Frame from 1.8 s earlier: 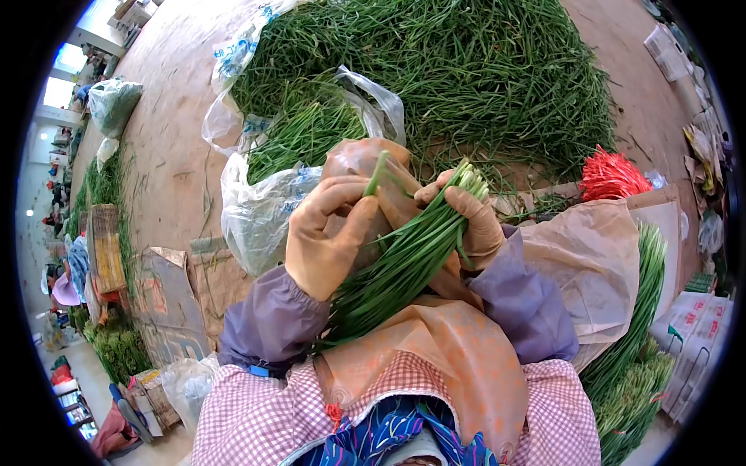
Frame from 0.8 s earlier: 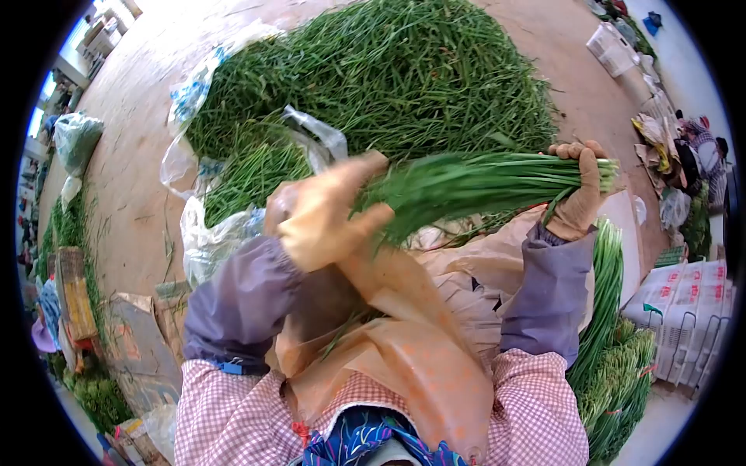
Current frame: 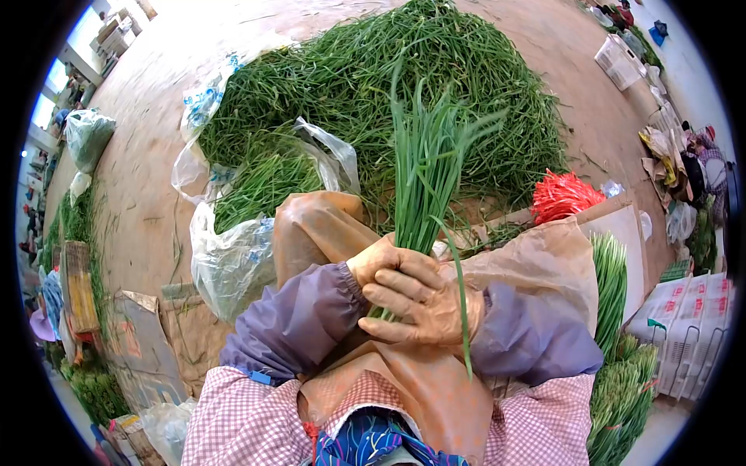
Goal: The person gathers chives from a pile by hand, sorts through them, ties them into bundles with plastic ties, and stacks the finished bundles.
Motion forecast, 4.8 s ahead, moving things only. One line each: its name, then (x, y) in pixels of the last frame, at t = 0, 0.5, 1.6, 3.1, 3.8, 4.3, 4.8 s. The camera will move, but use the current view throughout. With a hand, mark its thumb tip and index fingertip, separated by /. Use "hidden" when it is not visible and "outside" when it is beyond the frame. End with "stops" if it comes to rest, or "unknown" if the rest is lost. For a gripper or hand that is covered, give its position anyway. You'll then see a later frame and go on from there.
small handful of chives: (420, 210) (456, 217) (394, 249) (370, 267) (368, 267) (360, 266) (380, 274)
left hand: (427, 269)/(446, 234) (437, 292)/(450, 281) (376, 322)/(395, 303) (332, 346)/(354, 328) (329, 346)/(352, 327) (349, 334)/(365, 321) (355, 342)/(371, 324)
right hand: (400, 324)/(368, 315) (466, 284)/(449, 257) (469, 267)/(463, 257) (465, 204)/(461, 200) (488, 223)/(483, 242) (410, 281)/(407, 248) (511, 201)/(507, 194)

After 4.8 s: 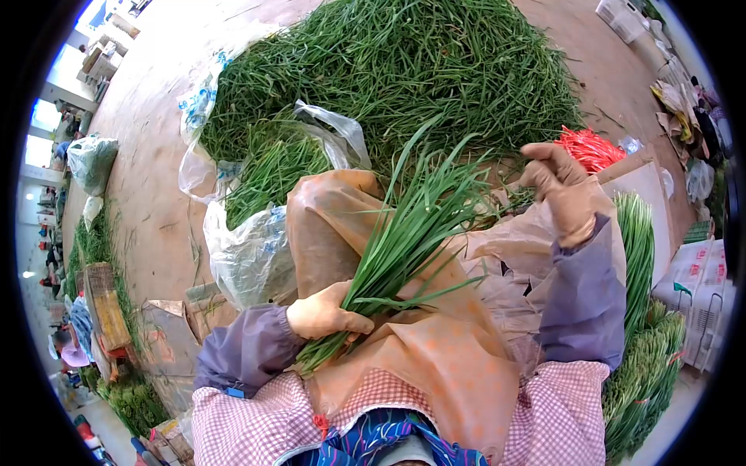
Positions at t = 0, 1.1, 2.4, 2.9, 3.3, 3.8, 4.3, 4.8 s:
small handful of chives: (394, 254) (423, 230) (662, 264) (672, 293) hidden hidden hidden hidden
large bundle of chives: (636, 262) (636, 262) (636, 262) (636, 262) (636, 262) (630, 261) (623, 262) (620, 262)
red plastic tie: hidden hidden hidden (646, 210) (646, 210) (646, 210) (646, 210) (608, 211)
left hand: (373, 330)/(390, 308) (388, 291)/(394, 270) (663, 226)/(660, 208) (619, 158)/(623, 142) (598, 250)/(591, 244) (626, 238)/(609, 226) (614, 238)/(608, 228) (603, 201)/(612, 211)
right hand: (530, 163)/(524, 155) (385, 300)/(360, 276) (655, 278)/(660, 262) (663, 296)/(667, 283) (658, 266)/(667, 267) (655, 256)/(651, 262) (648, 251)/(642, 254) (643, 248)/(640, 261)

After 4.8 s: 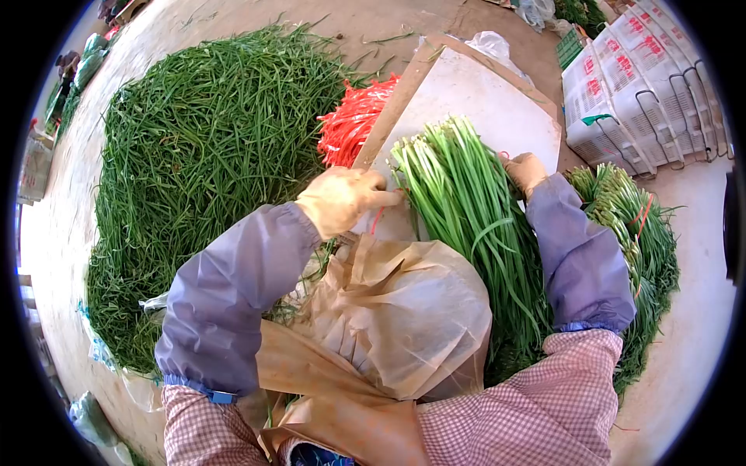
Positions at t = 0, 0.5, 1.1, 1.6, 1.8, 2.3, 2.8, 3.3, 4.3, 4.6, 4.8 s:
large bundle of chives: (476, 216) (476, 216) (476, 216) (465, 232) (459, 229) (455, 230) (459, 229) (471, 210) (448, 199) stops
red plastic tie: (378, 217) (399, 229) (433, 194) (508, 183) (503, 180) (499, 175) (501, 188) (484, 165) (427, 214) (424, 210) (418, 214)
left hand: (368, 203)/(392, 199) (388, 246)/(399, 239) (431, 226)/(433, 217) (475, 221)/(476, 213) (469, 198)/(462, 193) (462, 195)/(458, 186) (474, 191)/(467, 188) (456, 227)/(469, 160) (376, 156)/(372, 143) (379, 158)/(381, 148) (359, 160)/(370, 149)
right hand: (499, 160)/(508, 175) (497, 174)/(508, 181) (497, 177)/(497, 169) (480, 176)/(473, 172) (482, 176)/(476, 173) (481, 174)/(476, 171) (489, 179)/(478, 181) (480, 156)/(482, 160) (455, 223)/(450, 238) (453, 218)/(448, 233) (456, 217)/(449, 231)

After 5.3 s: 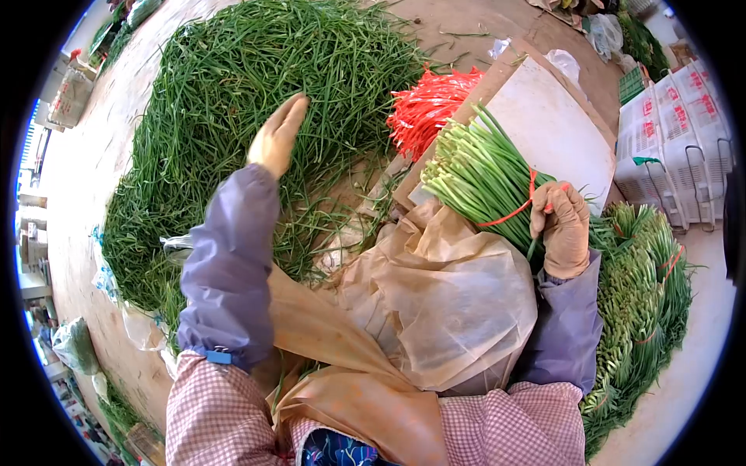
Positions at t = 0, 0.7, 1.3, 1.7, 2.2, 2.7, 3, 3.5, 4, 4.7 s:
large bundle of chives: (513, 196) (534, 208) (545, 183) (556, 191) (547, 184) (586, 150) (556, 164) (563, 178) (548, 183) (416, 131)
red plastic tie: (528, 200) (538, 206) (523, 193) (521, 199) (519, 189) (521, 184) (522, 181) (545, 212) (505, 206) (268, 218)
left hand: (298, 107)/(300, 96) (525, 203)/(554, 127) (511, 194)/(515, 141) (504, 204)/(539, 141) (520, 215)/(526, 163) (519, 228)/(527, 118) (512, 216)/(510, 139) (515, 192)/(523, 139) (496, 204)/(518, 144) (272, 86)/(378, 28)
right hand: (559, 192)/(547, 202) (566, 194)/(557, 212) (527, 253)/(521, 269) (510, 238)/(504, 248) (517, 213)/(508, 207) (546, 199)/(543, 176) (506, 208)/(499, 224) (568, 203)/(544, 225) (546, 265)/(542, 259) (637, 191)/(639, 149)

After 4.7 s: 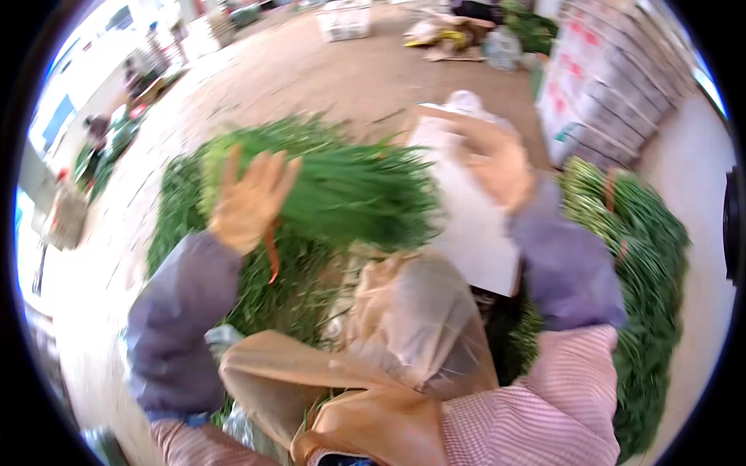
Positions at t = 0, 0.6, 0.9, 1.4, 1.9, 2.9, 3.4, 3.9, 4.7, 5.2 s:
large bundle of chives: (321, 192) (229, 270) (221, 299) (222, 328) (222, 342) (274, 331) (266, 318) (339, 287) (344, 274) (351, 284)
red plastic tie: (272, 245) (163, 243) (163, 268) (166, 298) (172, 308) (234, 307) (204, 280) (283, 230) (308, 210) (325, 230)
left hand: (262, 191)/(292, 159) (164, 277)/(171, 260) (165, 299)/(170, 292) (171, 325)/(174, 322) (176, 334)/(179, 334) (165, 328)/(84, 272) (166, 308)/(203, 238) (223, 262)/(277, 178) (276, 211)/(311, 180) (299, 232)/(311, 197)
right hand: (455, 156)/(455, 134) (475, 192)/(475, 198) (345, 283)/(349, 305) (366, 401)/(362, 401) (312, 323)/(302, 310) (290, 391)/(265, 262) (323, 376)/(306, 230) (622, 242)/(616, 229) (659, 289)/(664, 284) (660, 292)/(656, 298)

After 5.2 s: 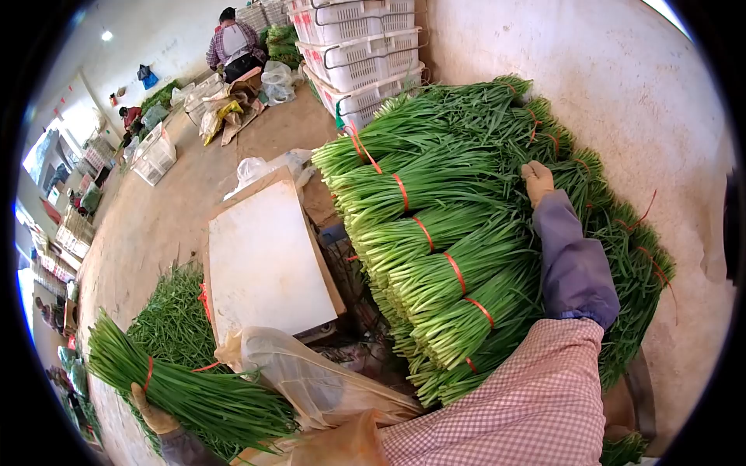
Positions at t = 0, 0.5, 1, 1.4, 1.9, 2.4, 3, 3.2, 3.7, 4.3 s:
large bundle of chives: (186, 394) (186, 394) (189, 396) (190, 392) (196, 395) (192, 405) (193, 413) (192, 412) (193, 414) (197, 407)
red plastic tie: (149, 374) (150, 376) (155, 378) (156, 374) (159, 378) (156, 390) (166, 400) (164, 399) (160, 401) (164, 392)
left hand: (133, 383)/(135, 360) (134, 387)/(140, 362) (135, 390)/(135, 364) (141, 385)/(145, 359) (143, 389)/(144, 365) (141, 402)/(138, 373) (148, 415)/(135, 384) (147, 416)/(134, 380) (145, 415)/(137, 385) (147, 408)/(135, 375)
right hand: (519, 164)/(521, 172) (471, 244)/(452, 240) (496, 174)/(500, 175) (514, 151)/(512, 154) (516, 182)/(513, 182) (371, 324)/(353, 308) (486, 166)/(488, 162) (422, 233)/(422, 230) (541, 145)/(539, 149) (519, 138)/(517, 138)

